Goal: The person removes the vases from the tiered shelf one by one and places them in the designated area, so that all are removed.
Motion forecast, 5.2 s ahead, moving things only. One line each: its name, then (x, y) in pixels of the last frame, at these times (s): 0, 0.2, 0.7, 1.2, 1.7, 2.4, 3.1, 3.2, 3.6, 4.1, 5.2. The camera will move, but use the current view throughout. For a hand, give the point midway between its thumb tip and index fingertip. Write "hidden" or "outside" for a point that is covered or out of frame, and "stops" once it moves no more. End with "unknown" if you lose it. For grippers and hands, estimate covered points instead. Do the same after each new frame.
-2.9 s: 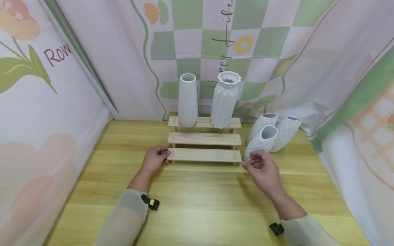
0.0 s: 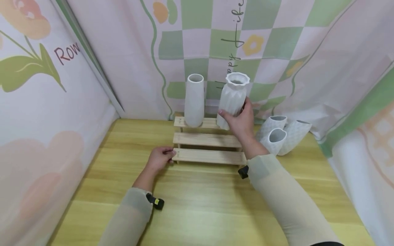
white ribbed vase with scalloped rim: (232, 101) (232, 101) (232, 101) (232, 106) (232, 109) (230, 118) (229, 125) (230, 127) (230, 134) (232, 140) (241, 153)
right hand: (239, 103) (239, 101) (239, 100) (237, 105) (236, 110) (235, 119) (234, 126) (234, 128) (235, 136) (237, 141) (247, 154)

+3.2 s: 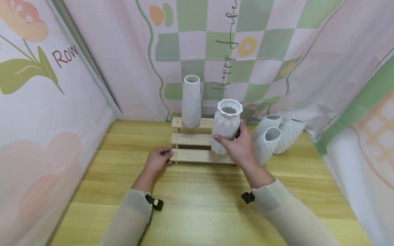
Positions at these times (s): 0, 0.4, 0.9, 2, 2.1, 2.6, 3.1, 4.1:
white ribbed vase with scalloped rim: (226, 126) (227, 134) (228, 139) (238, 152) (239, 152) (247, 157) (255, 164) (277, 171)
right hand: (230, 127) (232, 135) (233, 140) (244, 153) (244, 154) (251, 159) (259, 165) (282, 172)

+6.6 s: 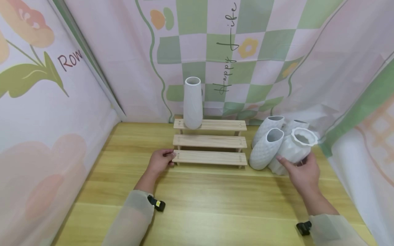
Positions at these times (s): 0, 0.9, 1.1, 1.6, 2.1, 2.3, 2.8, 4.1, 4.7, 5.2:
right hand: (298, 151) (299, 150) (301, 152) (306, 158) (296, 164) (292, 164) (281, 164) (249, 154) (239, 147) (232, 141)

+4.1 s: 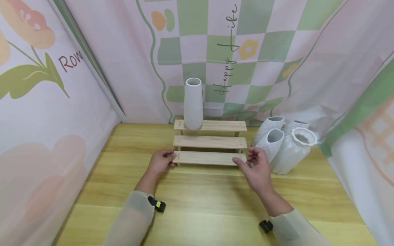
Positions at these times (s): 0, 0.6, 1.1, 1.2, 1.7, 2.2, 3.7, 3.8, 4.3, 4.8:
smooth white tapered vase: (193, 104) (193, 104) (193, 104) (193, 104) (193, 104) (193, 104) (194, 105) (194, 105) (198, 108) (202, 112)
right hand: (250, 154) (240, 148) (233, 141) (231, 140) (223, 131) (214, 124) (201, 111) (202, 112) (206, 115) (209, 119)

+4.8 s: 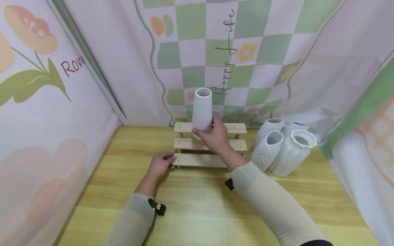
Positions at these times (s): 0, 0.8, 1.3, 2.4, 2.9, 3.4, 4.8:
smooth white tapered vase: (202, 114) (212, 127) (216, 132) (233, 142) (245, 149) (260, 157) (281, 168)
right hand: (208, 121) (217, 134) (222, 139) (237, 149) (250, 155) (262, 163) (284, 175)

